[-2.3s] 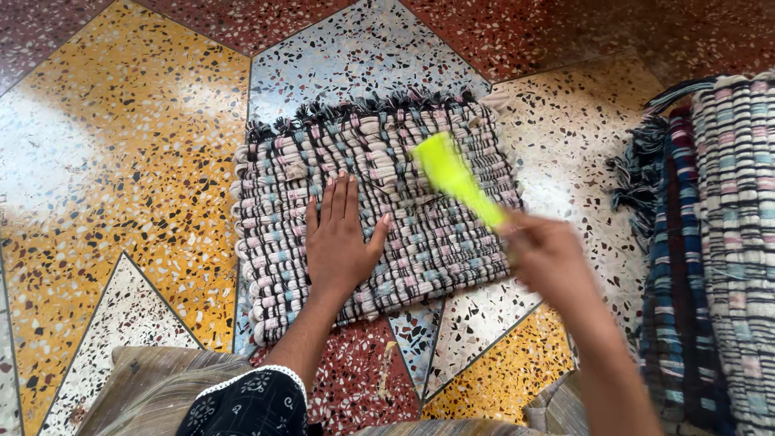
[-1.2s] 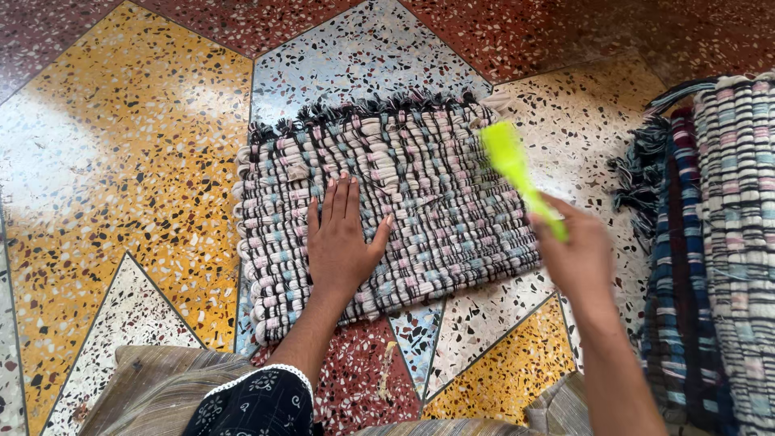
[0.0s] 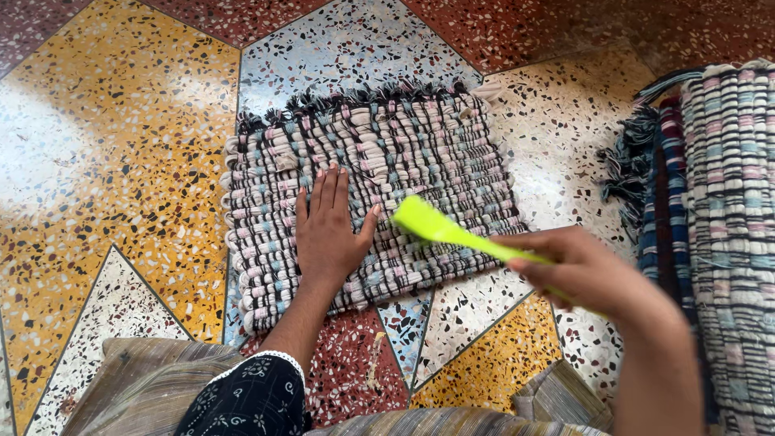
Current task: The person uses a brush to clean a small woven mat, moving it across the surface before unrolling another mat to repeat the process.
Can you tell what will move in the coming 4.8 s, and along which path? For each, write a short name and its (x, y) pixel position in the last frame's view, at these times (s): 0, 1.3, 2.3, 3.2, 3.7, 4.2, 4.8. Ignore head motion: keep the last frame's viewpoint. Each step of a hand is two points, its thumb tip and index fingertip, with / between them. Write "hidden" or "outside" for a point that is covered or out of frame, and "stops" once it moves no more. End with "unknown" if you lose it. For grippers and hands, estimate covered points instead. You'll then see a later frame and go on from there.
neon green brush: (460, 236) (473, 263) (530, 203) (509, 184) (559, 164) (615, 132) (548, 139)
pastel woven mat with black stripes: (369, 202) (369, 202) (369, 202) (378, 207) (425, 239) (419, 220) (399, 197)
left hand: (374, 210)/(338, 171) (373, 211)/(340, 174) (372, 212)/(339, 174) (380, 215)/(348, 177) (514, 338)/(501, 268) (450, 182)/(440, 193) (375, 148)/(373, 148)
right hand: (509, 270)/(497, 256) (531, 292)/(519, 279) (559, 229)/(552, 215) (535, 218)/(529, 198) (571, 201)/(578, 176) (612, 172)/(625, 147) (560, 186)/(569, 158)

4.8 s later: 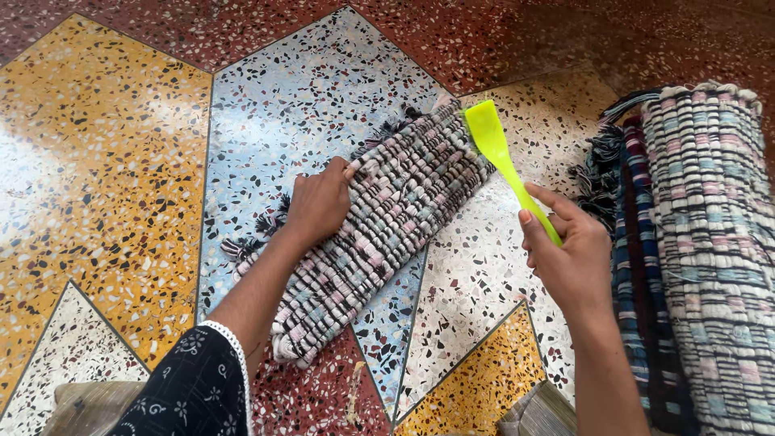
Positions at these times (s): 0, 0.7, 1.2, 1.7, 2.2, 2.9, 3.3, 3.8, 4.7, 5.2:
neon green brush: (507, 170) (490, 182) (530, 188) (515, 184) (436, 193) (455, 189) (461, 193) (473, 192) (640, 180) outside
pastel woven mat with black stripes: (369, 224) (368, 219) (380, 202) (374, 198) (379, 201) (272, 143) (160, 134) (158, 133) (140, 133) (140, 133)
pastel woven mat with black stripes: (714, 254) (714, 254) (714, 254) (714, 254) (714, 254) (714, 254) (714, 254) (714, 254) (714, 254) outside
left hand: (345, 176)/(342, 176) (415, 222)/(362, 182) (406, 222)/(375, 162) (313, 205)/(292, 171) (333, 244)/(307, 187) (280, 214)/(219, 173) (192, 182)/(113, 164) (190, 176)/(110, 170) (411, 228)/(412, 215) (748, 337)/(637, 281)
right hand: (520, 213)/(528, 187) (510, 220)/(510, 196) (540, 220)/(542, 197) (523, 219)/(531, 197) (453, 230)/(450, 204) (474, 228)/(473, 200) (477, 231)/(476, 207) (486, 225)/(485, 201) (634, 219)/(629, 203) (759, 266)/outside

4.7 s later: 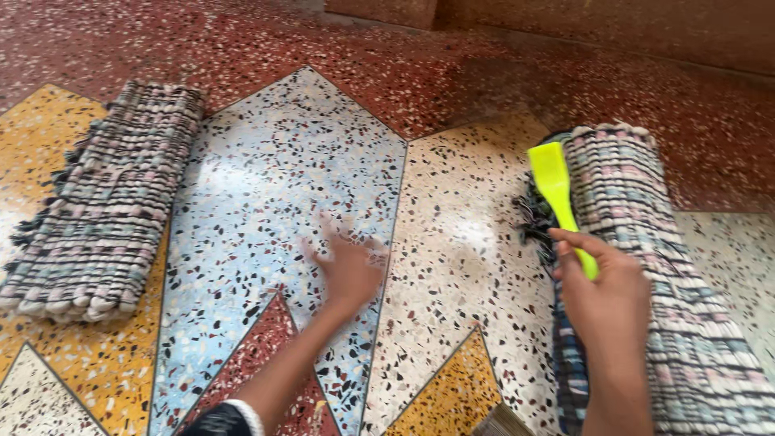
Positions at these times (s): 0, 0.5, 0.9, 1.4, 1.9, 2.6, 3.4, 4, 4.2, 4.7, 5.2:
neon green brush: (562, 211) (699, 245) (678, 237) (570, 228) (552, 226) (531, 240) (503, 242) (498, 235) (495, 237) (500, 238) (502, 236)
pastel woven mat with black stripes: (111, 200) (111, 200) (111, 200) (111, 200) (111, 200) (111, 200) (111, 200) (111, 200) (111, 200) (111, 200) (61, 193)
pastel woven mat with black stripes: (654, 285) (641, 279) (620, 278) (489, 272) (487, 272) (433, 265) (390, 259) (384, 257) (359, 254) (326, 261) (327, 276)
left hand: (380, 266)/(380, 254) (678, 344)/(586, 300) (640, 315)/(568, 304) (467, 278)/(425, 246) (488, 319)/(450, 244) (475, 348)/(448, 274) (266, 223)/(249, 214) (244, 229)/(234, 231) (188, 225)/(174, 232) (101, 258)/(81, 261) (108, 261)/(91, 228)
right hand: (561, 245)/(556, 231) (677, 278)/(690, 261) (648, 258)/(650, 243) (561, 251)/(556, 235) (539, 252)/(537, 236) (525, 262)/(544, 239) (513, 265)/(519, 248) (502, 264)/(516, 241) (499, 265)/(513, 241) (505, 270)/(519, 245) (508, 267)/(520, 242)

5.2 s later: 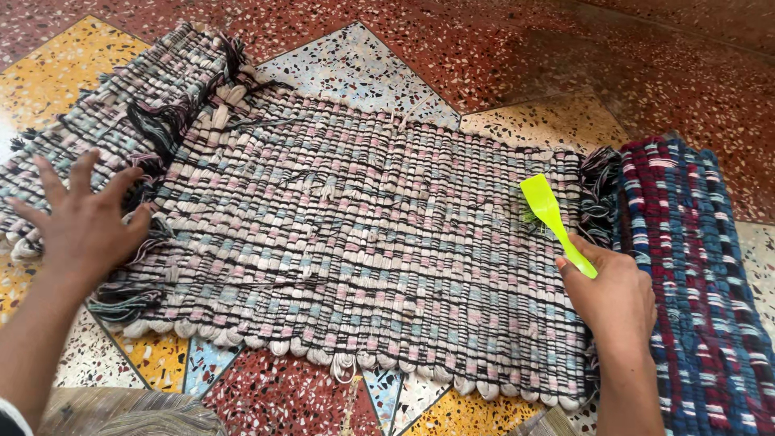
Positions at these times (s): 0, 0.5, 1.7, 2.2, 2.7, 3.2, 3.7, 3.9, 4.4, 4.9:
neon green brush: (557, 226) (555, 225) (566, 236) (381, 244) (396, 247) (384, 258) (515, 267) (387, 259) (433, 266) (437, 267)
pastel woven mat with black stripes: (107, 136) (85, 152) (69, 175) stops
left hand: (148, 210)/(133, 176) (101, 233)/(87, 191) (285, 241)/(278, 205) (298, 252)/(299, 209) (299, 253)/(300, 211) (301, 252)/(299, 210) (304, 252)/(300, 210) (305, 252)/(303, 210) (313, 248)/(293, 216) (356, 275)/(350, 231)
right hand: (561, 260)/(577, 235) (558, 259)/(576, 235) (574, 264)/(586, 243) (408, 294)/(399, 258) (428, 285)/(424, 256) (427, 296)/(416, 267) (510, 287)/(521, 257) (412, 316)/(414, 275) (460, 304)/(461, 282) (461, 305)/(465, 279)

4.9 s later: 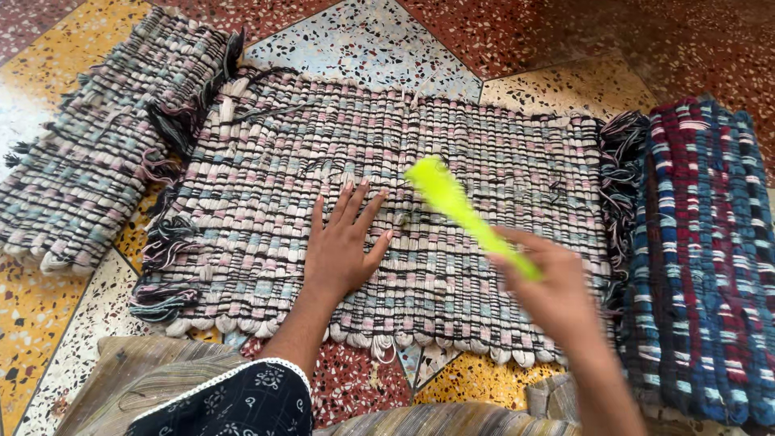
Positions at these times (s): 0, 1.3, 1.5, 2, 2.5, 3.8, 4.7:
neon green brush: (470, 223) (480, 214) (492, 213) (516, 209) (548, 205) (481, 239) (526, 236)
left hand: (387, 233)/(378, 190) (383, 232)/(378, 189) (383, 231)/(377, 190) (383, 229)/(377, 189) (382, 228)/(375, 189) (374, 224)/(368, 184) (360, 211)/(369, 183)
right hand: (495, 260)/(498, 235) (499, 254)/(501, 231) (520, 250)/(521, 231) (535, 248)/(541, 222) (555, 244)/(561, 220) (514, 277)/(513, 252) (555, 282)/(560, 256)

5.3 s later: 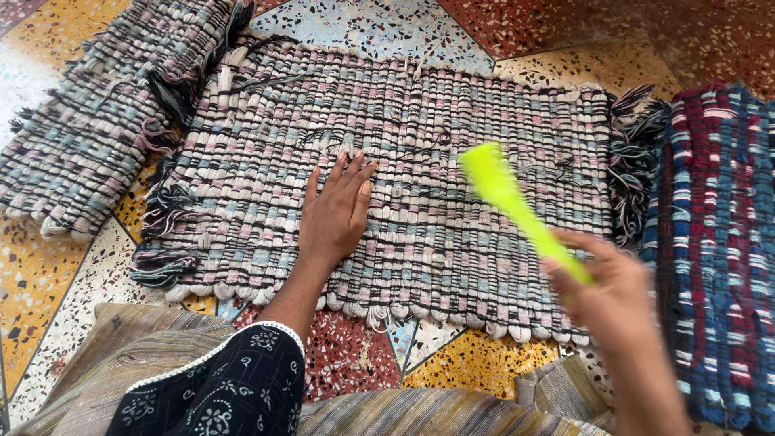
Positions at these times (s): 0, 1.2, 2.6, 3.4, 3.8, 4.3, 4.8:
neon green brush: (522, 214) (529, 224) (440, 225) (560, 175) (601, 199) (591, 208) (545, 211)
right hand: (547, 263)/(548, 234) (555, 264)/(546, 238) (482, 268)/(477, 242) (553, 216)/(565, 193) (590, 230)/(606, 211) (587, 247)/(601, 227) (563, 262)/(570, 238)

